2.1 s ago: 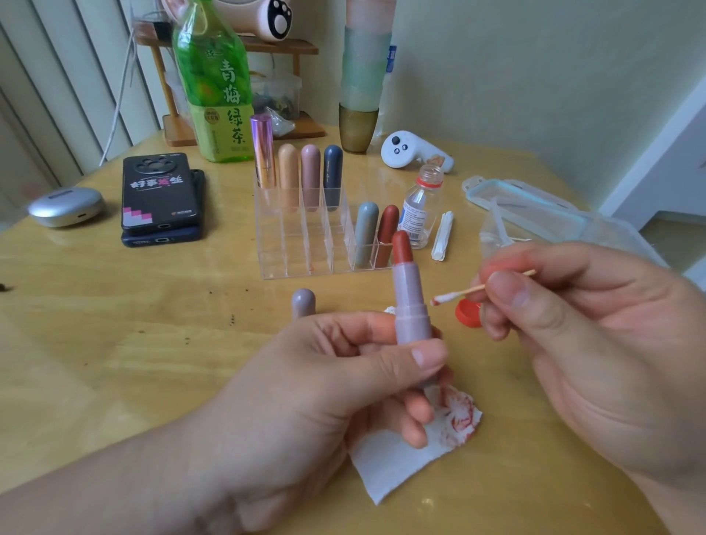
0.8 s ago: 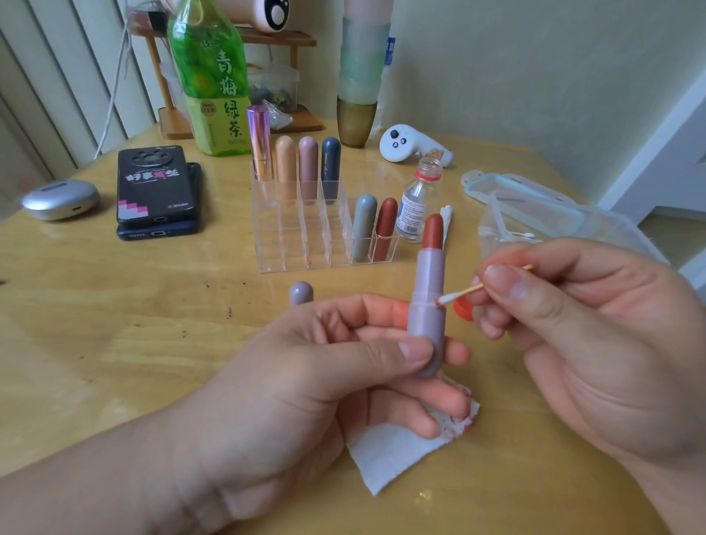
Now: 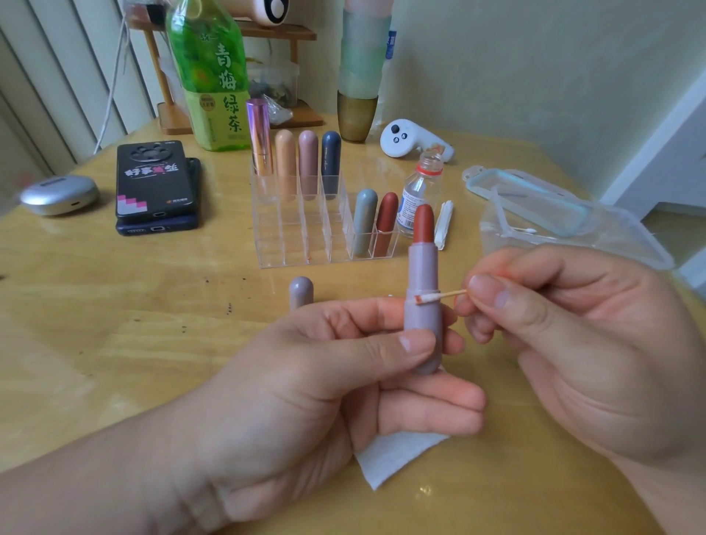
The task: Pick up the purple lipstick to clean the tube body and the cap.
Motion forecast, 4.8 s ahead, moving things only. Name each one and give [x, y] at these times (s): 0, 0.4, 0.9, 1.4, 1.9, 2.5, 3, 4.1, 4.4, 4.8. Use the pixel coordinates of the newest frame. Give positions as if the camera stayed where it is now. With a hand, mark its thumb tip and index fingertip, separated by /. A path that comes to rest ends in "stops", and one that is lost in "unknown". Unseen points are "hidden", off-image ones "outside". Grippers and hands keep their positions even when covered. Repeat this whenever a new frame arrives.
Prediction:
purple lipstick tube: [424, 290] [417, 285] [429, 283] [418, 280] [423, 284] [420, 287] [423, 287] [423, 314] [428, 313] [431, 316]
wooden cotton swab: [460, 292] [447, 298] [450, 298] [463, 294] [465, 301] [455, 309] [465, 290] [450, 313] stops
left hand: [439, 342]/[468, 343] [459, 355]/[468, 337] [443, 339]/[460, 326] [434, 326]/[463, 338] [446, 345]/[450, 330] [446, 343]/[455, 351] [449, 339]/[467, 336] [470, 388]/[446, 382] [446, 353]/[466, 377] [461, 380]/[450, 390]
right hand: [496, 299]/[490, 307] [472, 306]/[485, 329] [473, 305]/[487, 328] [487, 295]/[502, 320] [496, 297]/[501, 314] [481, 309]/[498, 322] [497, 297]/[486, 298] [464, 306]/[479, 333] [471, 303]/[488, 328] [471, 311]/[495, 333]

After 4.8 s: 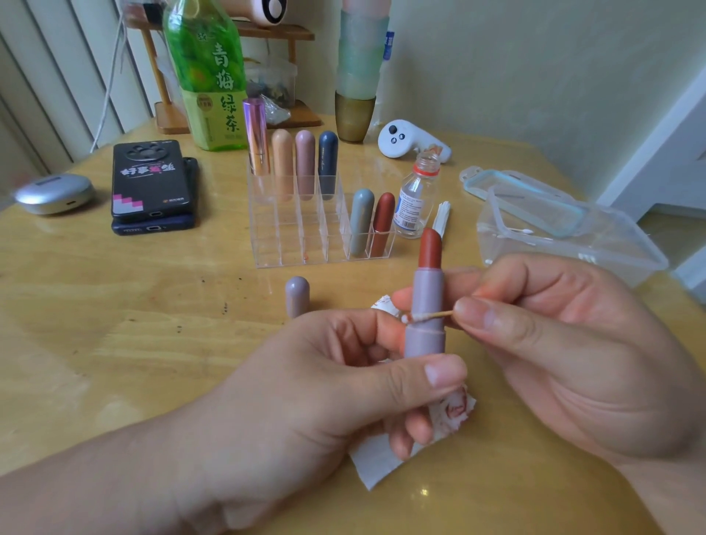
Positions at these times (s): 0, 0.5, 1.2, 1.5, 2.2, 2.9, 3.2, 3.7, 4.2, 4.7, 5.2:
purple lipstick tube: [426, 315] [431, 317] [427, 315] [406, 321] [407, 305] [365, 237] [349, 239] [353, 273] [362, 257] [377, 270] [389, 283]
wooden cotton swab: [447, 313] [446, 314] [448, 313] [444, 318] [500, 247] [484, 306] [486, 306] [489, 306] hidden hidden hidden
stained white tissue: [395, 438] [395, 438] [395, 438] [395, 438] [395, 438] [395, 438] [395, 438] [395, 438] [395, 438] [418, 360] [372, 383]
left hand: [455, 380]/[444, 390] [454, 378]/[458, 388] [463, 391]/[452, 392] [457, 384]/[426, 386] [447, 362]/[416, 358] [406, 278]/[363, 266] [384, 269]/[343, 255] [382, 299]/[349, 294] [397, 291]/[375, 297] [425, 323]/[382, 311] [418, 333]/[387, 322]
right hand: [465, 311]/[489, 333] [466, 317]/[486, 335] [470, 316]/[471, 324] [464, 318]/[467, 330] [533, 258]/[517, 270] [483, 309]/[493, 311] [484, 307]/[494, 306] [492, 272]/[504, 257] [415, 333]/[417, 291] [429, 302]/[436, 264] [408, 327]/[399, 316]

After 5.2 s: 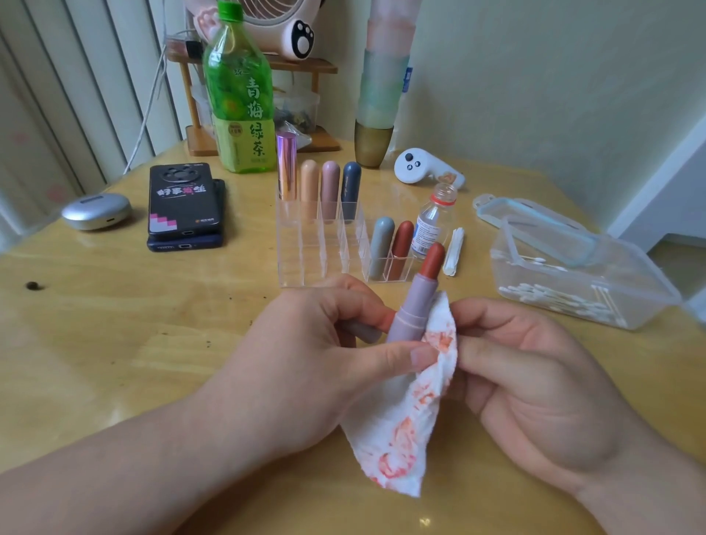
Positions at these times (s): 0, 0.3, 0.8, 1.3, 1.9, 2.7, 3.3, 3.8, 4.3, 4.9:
purple lipstick tube: [414, 311] [424, 333] [464, 313] [476, 319] [497, 331] [508, 343] [499, 341] hidden hidden [502, 351]
purple lipstick cap: [362, 331] [362, 331] [341, 309] [343, 308] stops
stained white tissue: [399, 406] [439, 442] [437, 417] [438, 432] [459, 460] [486, 447] [485, 428] hidden hidden [469, 412]
left hand: [442, 360]/[410, 347] [462, 397]/[422, 371] [353, 309]/[369, 311] [458, 347]/[432, 365] [468, 378]/[463, 396] [475, 391]/[461, 376] [458, 370]/[459, 379] unknown
right hand: [431, 353]/[422, 342] [439, 374]/[419, 352] [475, 344]/[466, 336] [488, 360]/[453, 339] [513, 366]/[475, 346] [520, 373]/[488, 334] [521, 374]/[493, 331] unknown

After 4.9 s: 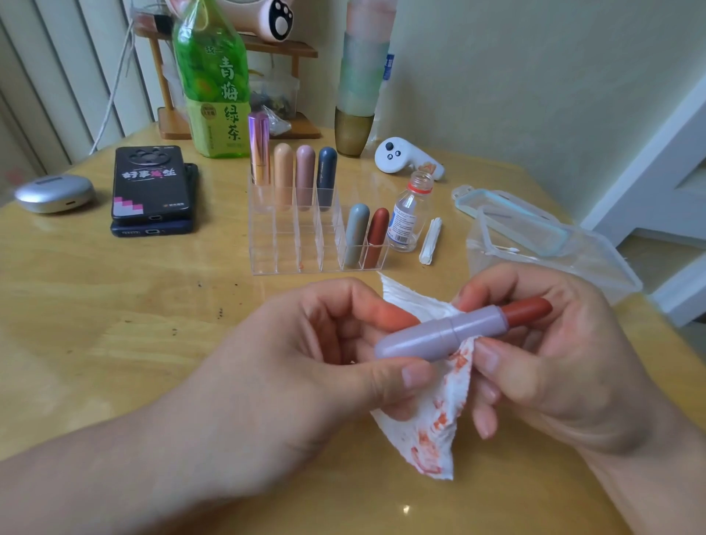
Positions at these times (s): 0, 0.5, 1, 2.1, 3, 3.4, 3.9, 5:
purple lipstick tube: [461, 331] [451, 337] [426, 333] [337, 242] [352, 283] [361, 251] stops
purple lipstick cap: [311, 289] [311, 289] [311, 289] [311, 289] [311, 289] [311, 278] [403, 337] [406, 337]
stained white tissue: [428, 392] [425, 418] [422, 420] [438, 342] [461, 377] [463, 376] [456, 374] [497, 449]
left hand: [424, 375]/[416, 355] [447, 381]/[422, 353] [456, 399]/[390, 349] [360, 282]/[353, 271] [363, 311]/[346, 284] [342, 280]/[324, 274] [411, 354]/[406, 334] [416, 355]/[395, 307]
right hand: [463, 374]/[465, 327] [450, 388]/[454, 332] [430, 352]/[434, 340] [446, 310]/[424, 301] [429, 347]/[438, 352] [435, 340]/[445, 345] [446, 332]/[438, 326] [454, 354]/[378, 326]

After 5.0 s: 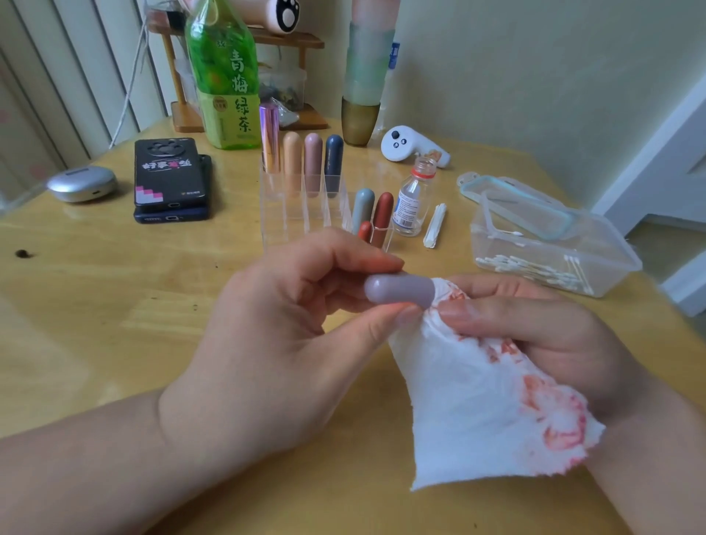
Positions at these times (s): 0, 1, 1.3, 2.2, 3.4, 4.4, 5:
purple lipstick tube: [364, 234] [364, 234] [364, 234] [364, 234] [364, 234] [364, 234] [399, 254]
purple lipstick cap: [400, 290] [418, 291] [394, 283] [377, 305] [306, 216] [328, 240] [338, 246]
stained white tissue: [485, 397] [499, 351] [454, 342] [422, 355] [378, 371] [396, 387] [396, 387]
left hand: [413, 317]/[395, 275] [436, 292]/[440, 300] [411, 297]/[407, 263] [398, 269]/[386, 314] [309, 215]/[301, 209] [343, 235]/[349, 233] [349, 238]/[365, 235]
right hand: [447, 315]/[381, 295] [441, 309]/[379, 288] [425, 313]/[388, 286] [401, 330]/[362, 314] [391, 332]/[402, 307] [401, 320]/[402, 278] [382, 306]/[408, 269]

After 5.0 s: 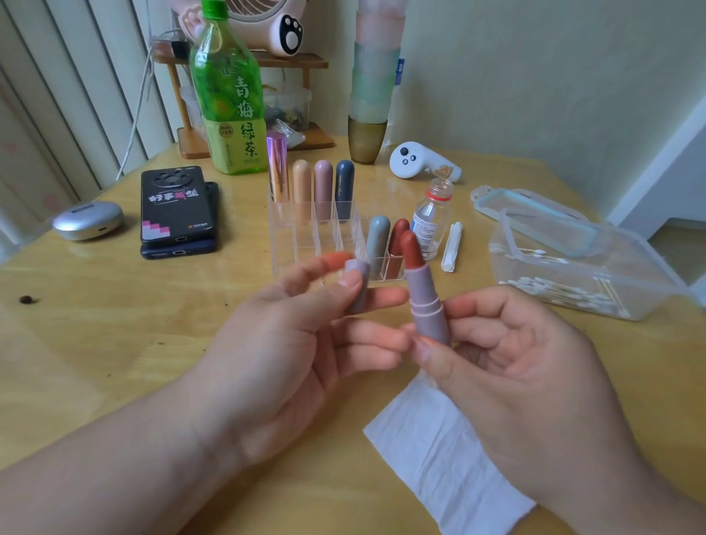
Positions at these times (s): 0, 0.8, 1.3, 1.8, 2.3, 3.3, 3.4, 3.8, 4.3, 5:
purple lipstick tube: [425, 298] [411, 332] [409, 330] [411, 337] [415, 341] [415, 340] [425, 327] [458, 307] [436, 341] [418, 385]
purple lipstick cap: [355, 286] [365, 302] [372, 300] [369, 305] [373, 309] [374, 305] [367, 294] [352, 292] [376, 312] [393, 334]
left hand: [368, 279]/[384, 271] [421, 329]/[428, 326] [430, 332]/[436, 342] [435, 347]/[442, 342] [437, 351]/[444, 350] [447, 358]/[441, 332] [435, 359]/[436, 315] [345, 272]/[380, 277] [353, 282]/[423, 297] [399, 299]/[360, 342]
right hand: [410, 359]/[435, 314] [386, 398]/[412, 373] [401, 392]/[381, 386] [410, 395]/[393, 388] [410, 395]/[395, 379] [416, 403]/[398, 379] [421, 389]/[409, 367] [479, 332]/[445, 330] [454, 374]/[423, 359] [423, 364]/[390, 402]

